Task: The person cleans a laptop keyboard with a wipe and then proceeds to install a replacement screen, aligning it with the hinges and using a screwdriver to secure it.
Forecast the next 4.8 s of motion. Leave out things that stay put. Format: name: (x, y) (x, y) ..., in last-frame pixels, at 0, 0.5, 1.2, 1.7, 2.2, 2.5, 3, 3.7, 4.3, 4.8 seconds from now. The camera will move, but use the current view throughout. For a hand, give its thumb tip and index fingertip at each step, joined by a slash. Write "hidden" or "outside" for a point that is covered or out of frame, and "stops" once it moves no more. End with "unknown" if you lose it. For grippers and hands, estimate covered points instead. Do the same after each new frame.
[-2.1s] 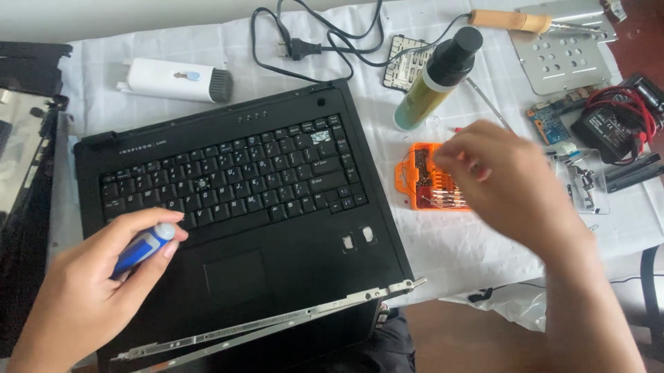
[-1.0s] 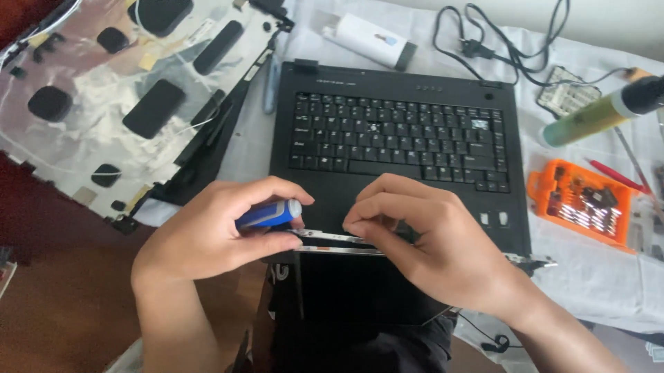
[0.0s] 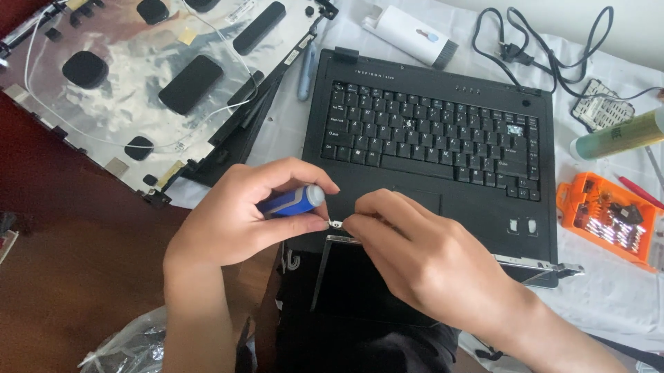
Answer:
blue and grey screwdriver: (288, 202) (287, 201) (289, 199) (292, 198) (293, 204) (267, 196) (290, 168) (329, 160) (356, 161) (361, 164)
long metal hinge bracket: (496, 259) (495, 258) (517, 261) (524, 264) (522, 263) (508, 263) (507, 263) stops
left hand: (327, 225)/(334, 194) (327, 221)/(335, 191) (331, 218)/(336, 188) (331, 216)/(338, 188) (328, 224)/(336, 195) (248, 175)/(280, 141) (284, 145)/(294, 104) (353, 149)/(358, 107) (392, 161)/(364, 62) (375, 138)/(381, 82)
right hand: (361, 231)/(351, 228) (357, 237)/(353, 228) (364, 233)/(355, 223) (366, 234)/(361, 228) (380, 246)/(364, 229) (376, 252)/(359, 240) (375, 255)/(360, 248) stops

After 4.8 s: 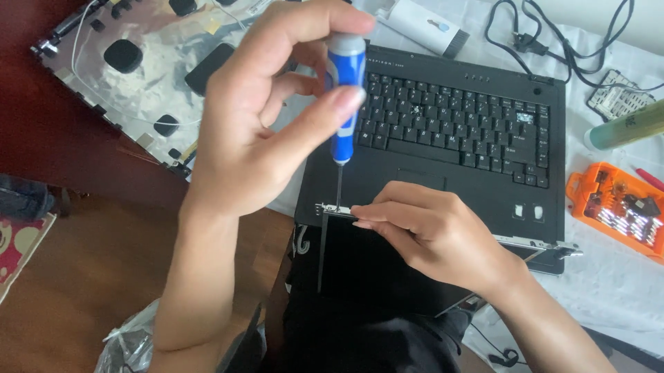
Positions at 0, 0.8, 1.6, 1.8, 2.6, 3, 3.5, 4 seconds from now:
blue and grey screwdriver: (344, 114) (341, 122) (350, 128) (336, 130) (336, 129) (357, 122) (341, 130) (348, 138)
left hand: (357, 91)/(360, 38) (358, 100)/(379, 51) (370, 122)/(393, 47) (382, 121)/(380, 80) (384, 115)/(377, 83) (364, 95)/(384, 27) (376, 104)/(383, 76) (368, 107)/(394, 48)

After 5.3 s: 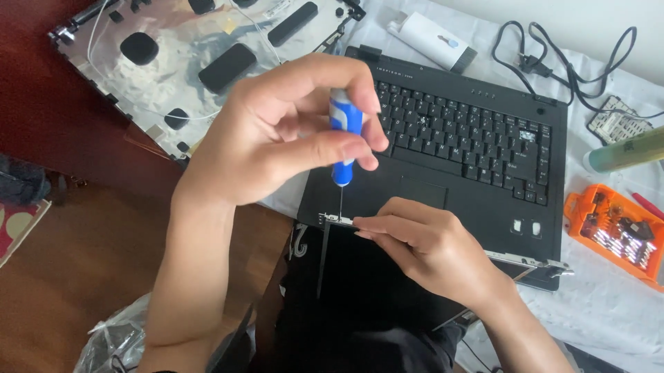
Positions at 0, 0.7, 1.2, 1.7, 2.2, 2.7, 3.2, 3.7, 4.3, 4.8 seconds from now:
blue and grey screwdriver: (344, 143) (532, 139) (635, 179) (623, 186) (653, 215) (635, 186) (610, 163) (417, 168) (395, 139) (319, 97)
laptop LCD screen panel: (394, 282) (422, 277) (444, 283) (432, 279) (426, 284) (425, 281) (424, 280) (428, 279) (435, 292) (444, 279)
long metal hinge bracket: (490, 254) (438, 239) (485, 251) (452, 246) (432, 244) (429, 238) (434, 237) (439, 238) (440, 261) (477, 226)
left hand: (366, 148)/(370, 118) (573, 134)/(539, 25) outside outside outside outside (645, 164)/outside (423, 185)/(451, 172) (398, 153)/(417, 130) (320, 115)/(317, 84)
right hand: (371, 235)/(355, 222) (514, 273)/(526, 247) (514, 271)/(521, 249) (511, 274)/(518, 255) (509, 277)/(517, 257) (508, 273)/(515, 251) (511, 272)/(519, 248) (515, 275)/(523, 250) (511, 312)/(517, 283) (566, 298)/(557, 290)

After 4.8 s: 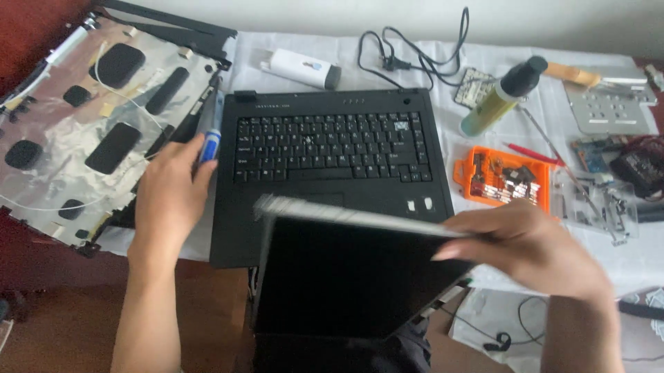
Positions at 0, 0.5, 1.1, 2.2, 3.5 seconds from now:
blue and grey screwdriver: (211, 145) (205, 198) stops
laptop LCD screen panel: (348, 275) (338, 53) outside outside outside
long metal hinge bracket: (363, 218) (557, 6) outside outside outside
left hand: (211, 162)/(202, 135) (98, 103)/(177, 77) (208, 2)/outside (218, 28)/(199, 11) (205, 112)/(173, 83)
right hand: (445, 257)/(441, 252) (513, 87)/(509, 79) (430, 12)/(429, 27) (432, 31)/(433, 36) (466, 31)/(465, 36)

